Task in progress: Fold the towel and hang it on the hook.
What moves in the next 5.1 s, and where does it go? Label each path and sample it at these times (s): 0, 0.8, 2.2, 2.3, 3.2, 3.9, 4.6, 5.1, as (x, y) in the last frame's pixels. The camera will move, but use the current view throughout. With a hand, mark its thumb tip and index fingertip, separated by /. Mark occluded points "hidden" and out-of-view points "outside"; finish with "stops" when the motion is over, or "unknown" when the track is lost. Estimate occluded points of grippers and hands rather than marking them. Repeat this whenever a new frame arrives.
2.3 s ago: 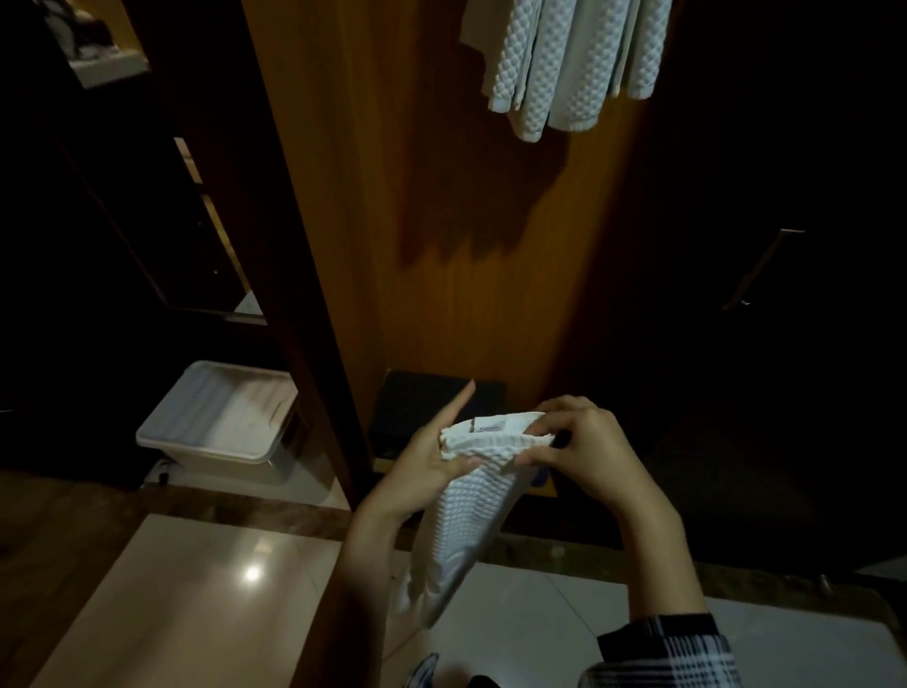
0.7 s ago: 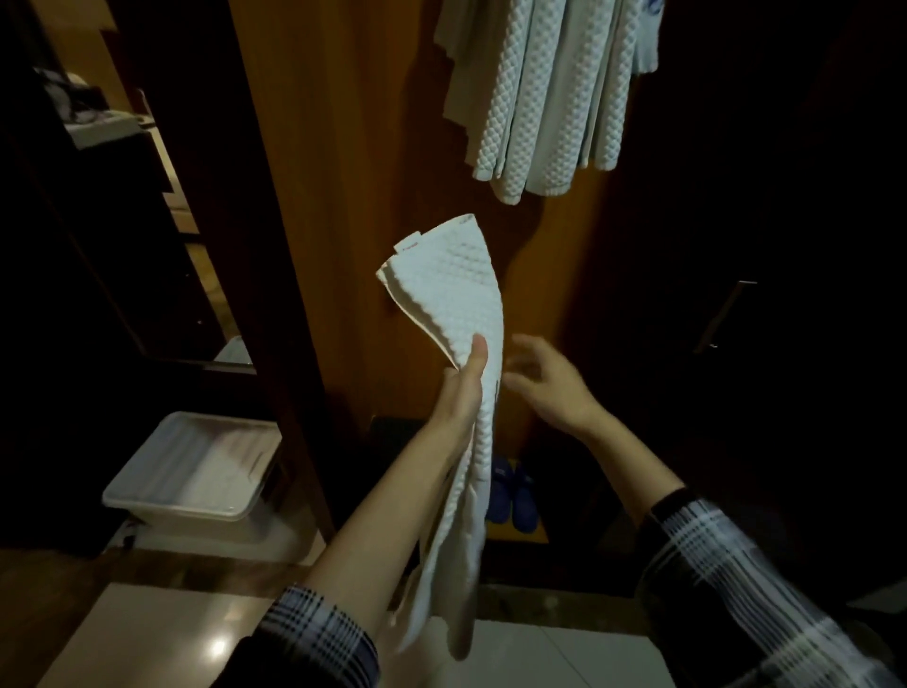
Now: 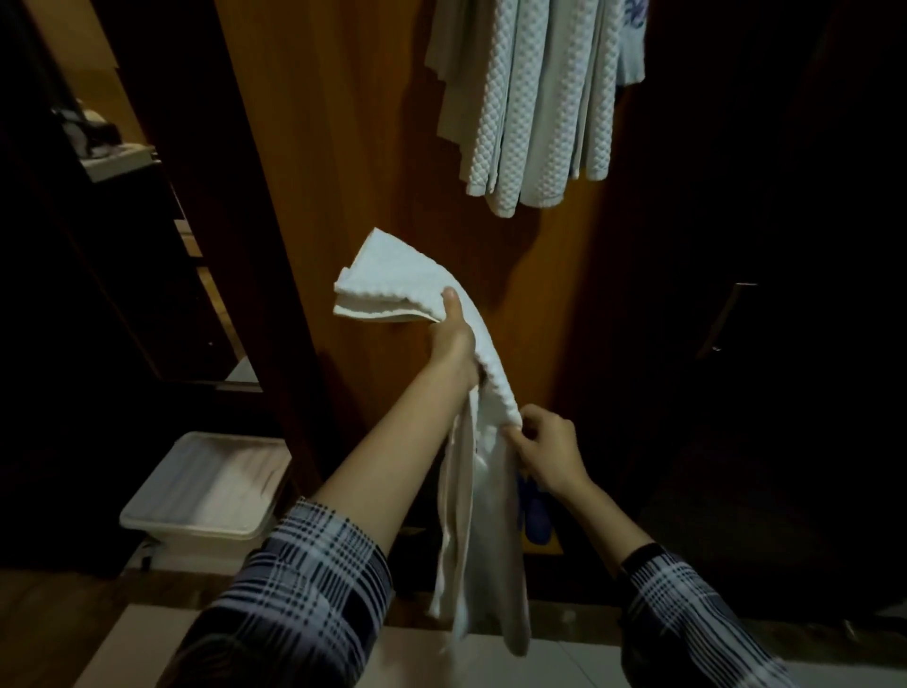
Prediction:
white textured towel: (493, 404) (492, 382) (463, 305) (460, 312) (474, 283) (444, 331) (471, 393) (482, 373)
left hand: (456, 287)/(458, 323) (477, 254)/(471, 285) (401, 184)/(398, 225) (395, 189)/(394, 227) (409, 183)/(427, 217) (322, 321)/(368, 308) (415, 390)/(442, 402) (487, 380)/(494, 379)
right hand: (504, 425)/(505, 434) (467, 451)/(471, 447) (491, 451)/(485, 455) (494, 452)/(492, 458) (488, 434)/(487, 430) (558, 346)/(561, 340) (544, 399)/(550, 382) (545, 410)/(554, 403)

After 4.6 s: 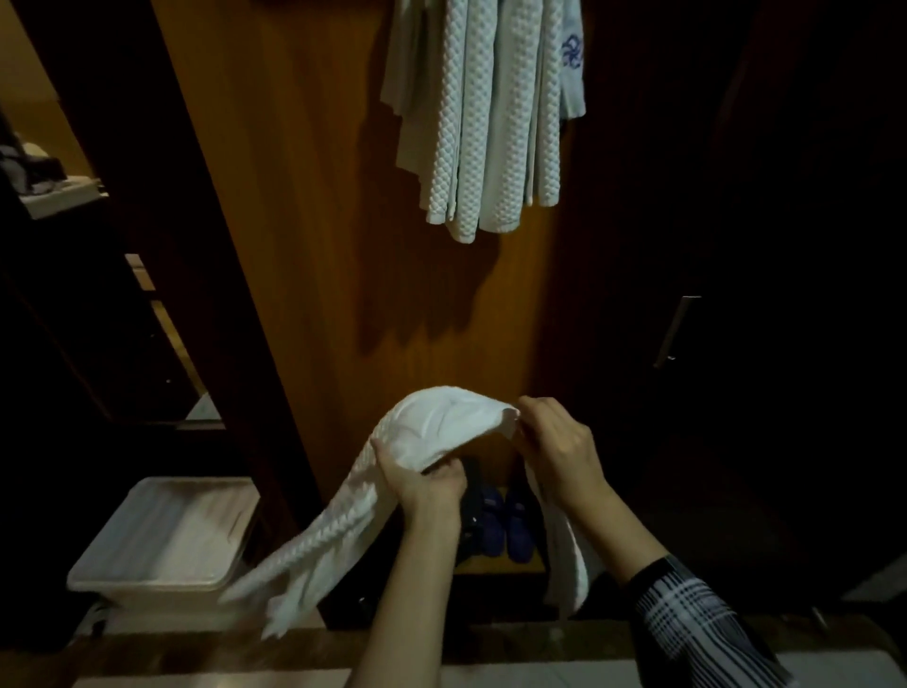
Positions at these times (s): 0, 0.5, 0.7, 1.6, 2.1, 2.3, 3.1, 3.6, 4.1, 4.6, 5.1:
white textured towel: (442, 417) (452, 397) (460, 386) (492, 411) (490, 454) (468, 455) (444, 278) (443, 57) outside outside outside
left hand: (386, 418)/(414, 428) (457, 404)/(463, 402) (474, 397)/(467, 387) (434, 422)/(445, 422) (356, 522)/(397, 517) (354, 494)/(385, 476) (282, 271)/(319, 267) (267, 45)/(270, 99) outside outside outside
right hand: (513, 418)/(518, 402) (514, 429)/(523, 422) (574, 468)/(559, 482) (573, 410)/(531, 416) (583, 429)/(547, 477) (601, 423)/(556, 479) (590, 269)/(560, 283) (634, 5)/(599, 44) outside outside outside

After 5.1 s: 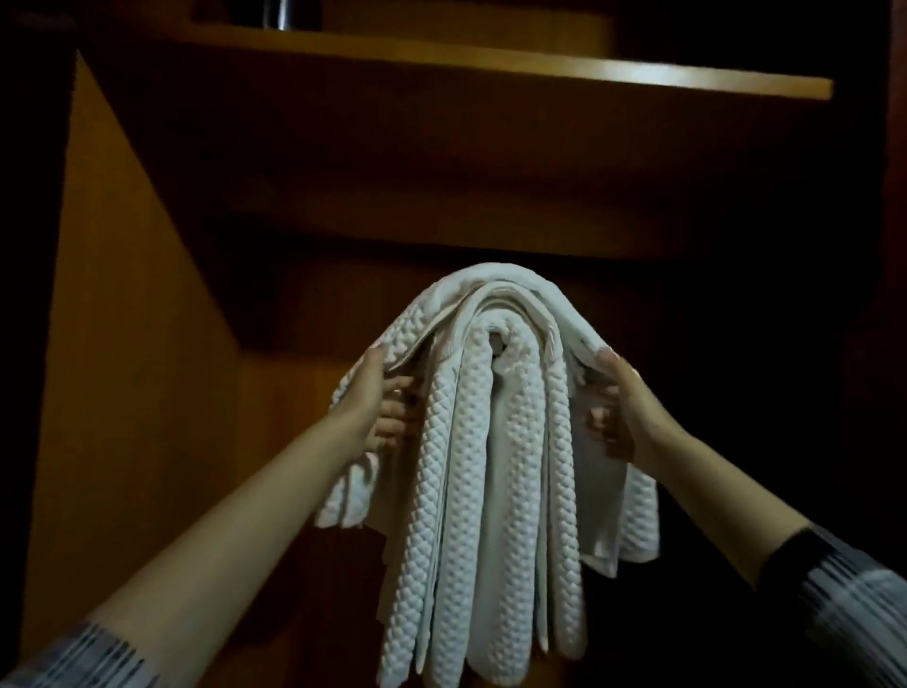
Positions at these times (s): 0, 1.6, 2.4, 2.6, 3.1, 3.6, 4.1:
left hand: (391, 347)/(422, 388) (380, 455)/(352, 432) (376, 451)/(378, 448) (365, 446)/(352, 455) (282, 467)/(279, 450) (374, 526)/(384, 531) (393, 562)/(402, 520)
right hand: (593, 350)/(576, 379) (659, 474)/(673, 477) (610, 530)/(612, 510) (614, 529)/(615, 504) (659, 510)/(669, 505) (552, 545)/(538, 552) (573, 585)/(560, 565)

